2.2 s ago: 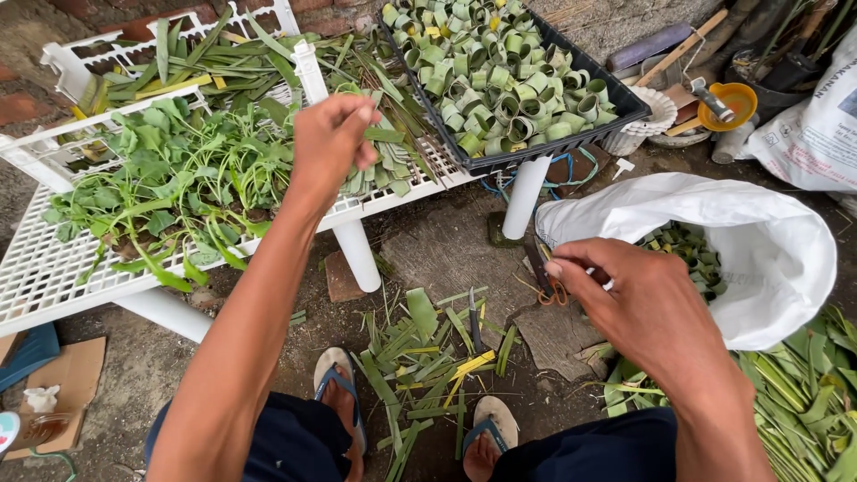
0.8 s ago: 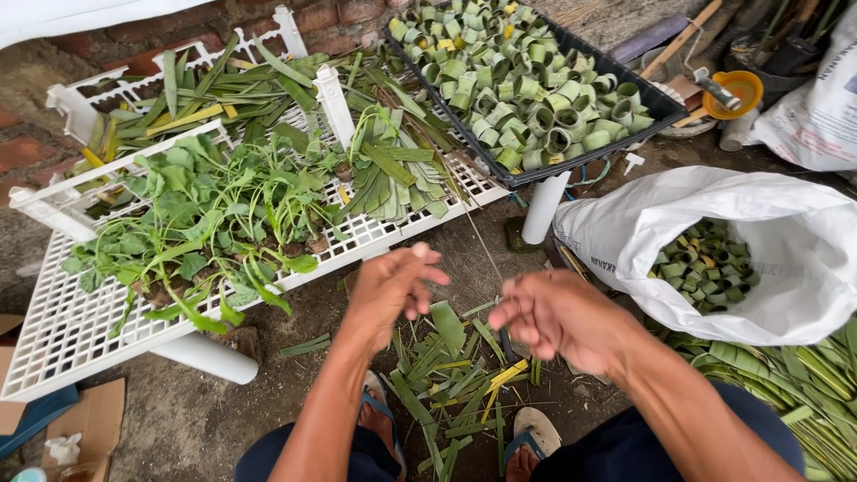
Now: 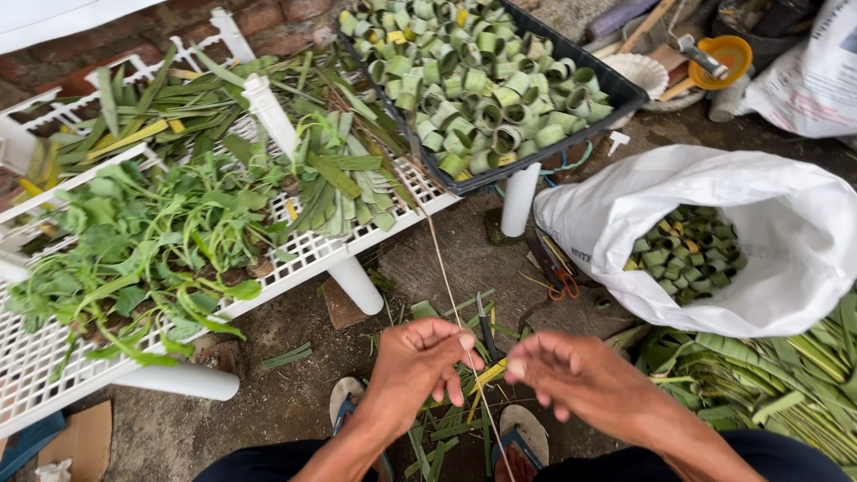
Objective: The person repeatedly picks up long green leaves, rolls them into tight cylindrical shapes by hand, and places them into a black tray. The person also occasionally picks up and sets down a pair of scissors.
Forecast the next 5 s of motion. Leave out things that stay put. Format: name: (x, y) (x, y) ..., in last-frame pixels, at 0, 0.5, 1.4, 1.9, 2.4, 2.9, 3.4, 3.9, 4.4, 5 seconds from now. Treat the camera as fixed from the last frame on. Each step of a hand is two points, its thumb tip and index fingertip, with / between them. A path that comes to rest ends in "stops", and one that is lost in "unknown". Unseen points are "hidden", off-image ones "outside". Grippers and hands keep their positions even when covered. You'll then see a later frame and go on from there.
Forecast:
thin wooden stick: (463, 337) (553, 302) (569, 282) (551, 297) (588, 317) (590, 316) hidden hidden hidden hidden
bunch of green leaf strips: hidden hidden (290, 188) (290, 188) (294, 173) (288, 167) (314, 194) (336, 219) (308, 261) (341, 280)
left hand: (470, 339)/(474, 344) (525, 386)/(528, 393) (400, 246)/(412, 250) (355, 204)/(303, 191) (294, 198)/(299, 218) (269, 180)/(273, 188) (302, 230)/(308, 227) (344, 265)/(357, 248) (335, 241)/(358, 227) (397, 252)/(410, 218)
right hand: (517, 370)/(510, 381) (569, 270)/(548, 245) (493, 346)/(431, 365) (453, 324)/(432, 304) (470, 326)/(449, 304) (467, 325)/(454, 307) (415, 251)/(409, 244) (359, 267)/(360, 281) (373, 267)/(384, 305) (410, 280)/(420, 288)

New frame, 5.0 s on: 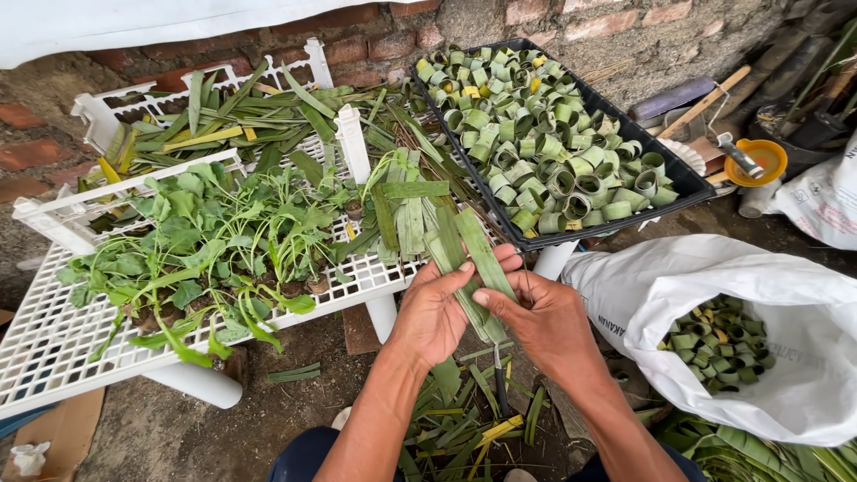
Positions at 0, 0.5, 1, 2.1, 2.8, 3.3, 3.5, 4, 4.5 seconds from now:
bunch of green leaf strips: (467, 274) (473, 277) (450, 272) (447, 295) (403, 283) (459, 297) (482, 310) (486, 323) (468, 303)
green leaf strip for a ring: hidden hidden hidden hidden hidden hidden hidden (518, 318) (507, 294)
left hand: (473, 268)/(488, 240) (442, 246)/(487, 242) (456, 257)/(469, 257) (422, 243)/(464, 243) (390, 233)/(415, 240) (473, 279)/(491, 265) (504, 300)/(510, 294) (515, 314)/(517, 312) (493, 292)/(498, 277)
right hand: (481, 296)/(487, 305) (477, 284)/(481, 288) (464, 314)/(468, 276) (471, 314)/(471, 327) (436, 378)/(438, 347) (526, 279)/(527, 258) (532, 282)/(533, 242) (552, 281)/(538, 274) (521, 302)/(521, 282)

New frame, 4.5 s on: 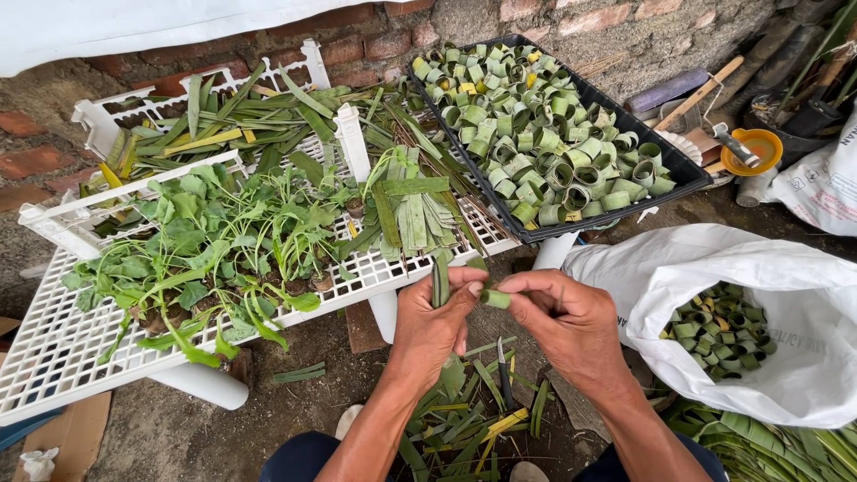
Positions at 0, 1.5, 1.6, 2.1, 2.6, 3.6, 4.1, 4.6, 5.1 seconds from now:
thin wooden stick: hidden hidden hidden hidden (607, 367) (668, 368) (685, 352) (653, 340) (666, 344)
bunch of green leaf strips: (442, 301) (442, 302) (439, 302) (420, 288) (438, 289) (433, 297) (450, 320) (444, 315) (497, 260)
green leaf strip for a ring: (490, 291) (489, 296) (487, 293) (463, 268) (471, 269) (479, 287) (503, 309) (499, 286) (514, 249)
left hand: (477, 290)/(482, 274) (489, 306)/(483, 299) (491, 294)/(484, 290) (463, 277)/(457, 262) (464, 279)/(467, 263) (483, 293)/(483, 282) (499, 320)/(501, 306) (494, 303)/(495, 289) (498, 262)/(509, 254)
right hand: (503, 298)/(502, 279) (500, 291)/(499, 289) (499, 288)/(493, 283) (506, 292)/(488, 266) (496, 295)/(485, 272) (510, 308)/(491, 296) (521, 314)/(506, 308) (516, 289)/(506, 291) (533, 260)/(518, 255)

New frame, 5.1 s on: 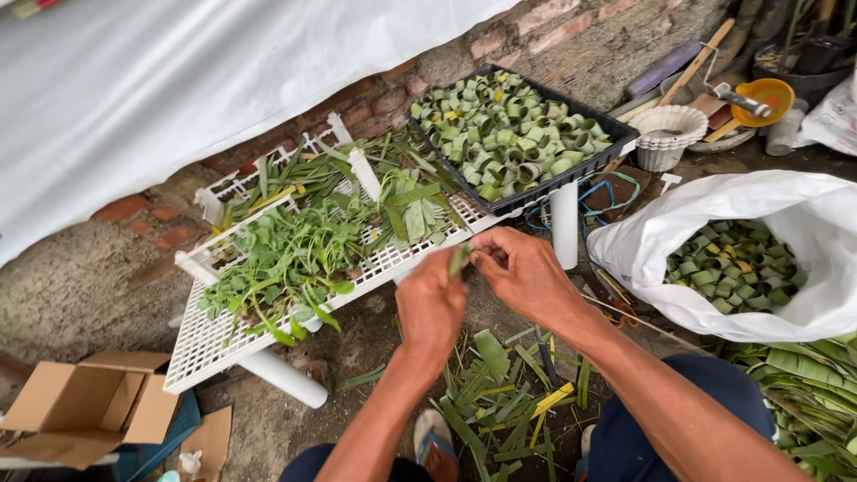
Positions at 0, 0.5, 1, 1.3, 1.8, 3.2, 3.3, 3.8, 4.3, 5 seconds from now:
thin wooden stick: (603, 305) (591, 289) (579, 273) (566, 307) hidden hidden hidden hidden (591, 322) (598, 325)
bunch of green leaf strips: (458, 262) (443, 184) (448, 243) (462, 270) (484, 300) (481, 297) (472, 287) (476, 291) (459, 284) (484, 297)
green leaf strip for a ring: hidden hidden hidden hidden (513, 280) (517, 285) (514, 288) (514, 291) (493, 271) (502, 267)
left hand: (459, 264)/(467, 256) (473, 179)/(473, 182) (437, 200)/(461, 212) (464, 259)/(474, 244) (518, 288)/(518, 284) (503, 295)/(517, 272) (493, 275)/(520, 278) (515, 292)/(515, 297) (488, 275)/(491, 269) (495, 286)/(506, 279)
right hand: (481, 257)/(471, 255) (547, 204)/(542, 200) (605, 193)/(584, 175) (587, 213)/(577, 195) (532, 274)/(527, 232) (523, 288)/(517, 287) (527, 284)/(520, 284) (513, 288)/(515, 285) (513, 282)/(499, 270) (507, 287)/(500, 271)

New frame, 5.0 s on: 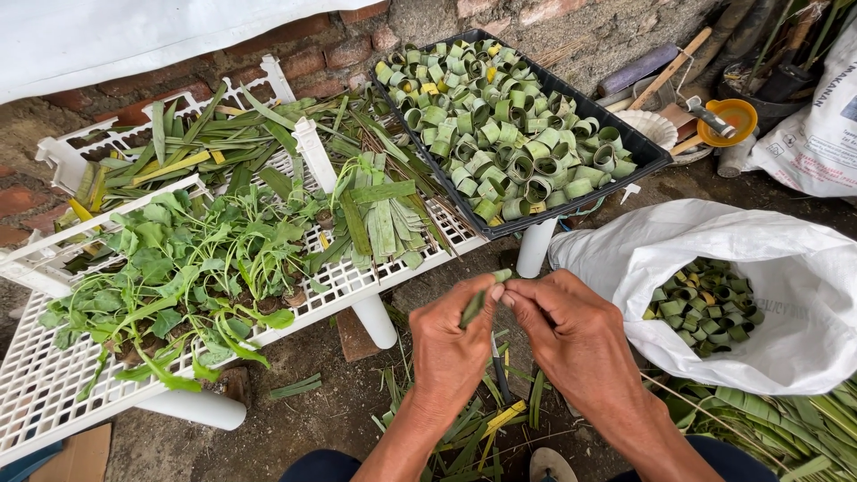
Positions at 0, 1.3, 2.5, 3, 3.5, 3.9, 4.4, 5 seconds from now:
thin wooden stick: (623, 364) (663, 304) hidden hidden hidden hidden hidden hidden
bunch of green leaf strips: (473, 308) (469, 312) (441, 204) (452, 217) (453, 247) (502, 279) (478, 251) (475, 267)
green leaf strip for a ring: (501, 276) (517, 285) hidden hidden hidden hidden hidden hidden
green leaf strip for a ring: hidden hidden hidden hidden (492, 226) (556, 277) (521, 252) (523, 271)
left hand: (487, 296)/(503, 288) (519, 308)/(520, 287) (448, 151)/(457, 150) (452, 203)/(460, 185) (488, 227)/(498, 235) (552, 306)/(552, 300) (508, 263)/(485, 203) (508, 259)/(515, 258)
right hand: (509, 304)/(501, 283) (538, 298)/(526, 288) (594, 226)/(578, 223) (517, 279)/(509, 281) (551, 244)/(565, 208) (574, 239)/(564, 222) (530, 265)/(535, 249) (527, 264)/(531, 256)

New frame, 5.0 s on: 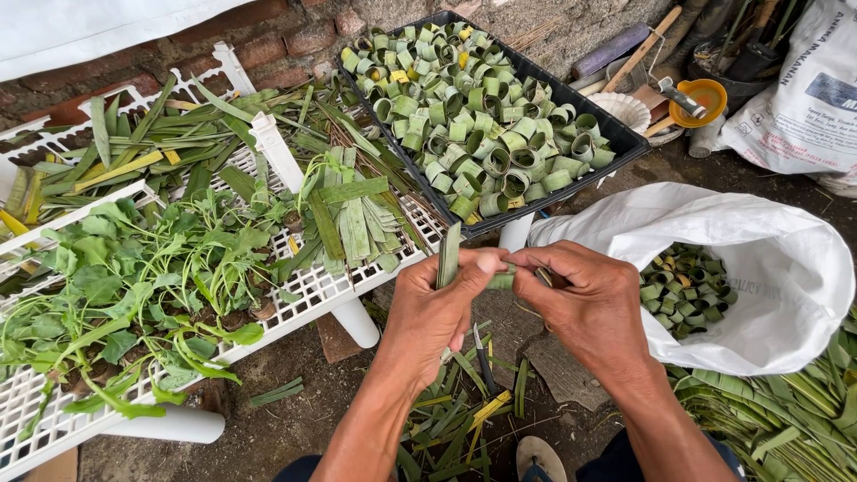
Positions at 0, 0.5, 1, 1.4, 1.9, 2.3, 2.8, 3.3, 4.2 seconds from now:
thin wooden stick: hidden hidden hidden (604, 347) (614, 351) (630, 309) (623, 301) (619, 305) hidden
bunch of green leaf strips: (449, 274) (449, 266) (425, 259) (453, 270) (469, 274) (435, 287) (440, 289) (442, 281) (458, 235)
green leaf strip for a ring: (499, 277) (496, 275) (473, 251) (486, 251) (494, 253) (490, 269) (494, 275) (495, 262) (504, 231)
left hand: (484, 266)/(491, 262) (503, 280)/(496, 277) (476, 255)/(472, 245) (482, 259)/(485, 256) (470, 277)/(489, 258) (480, 280)/(495, 273) (485, 289)/(499, 277) (484, 279)/(497, 267) (503, 239)/(504, 237)
right hand: (504, 271)/(508, 262) (505, 271)/(505, 265) (509, 265)/(492, 241) (501, 278)/(500, 258) (500, 278)/(499, 265) (516, 276)/(502, 266) (516, 276)/(502, 271) (513, 277)/(502, 266) (526, 243)/(512, 245)

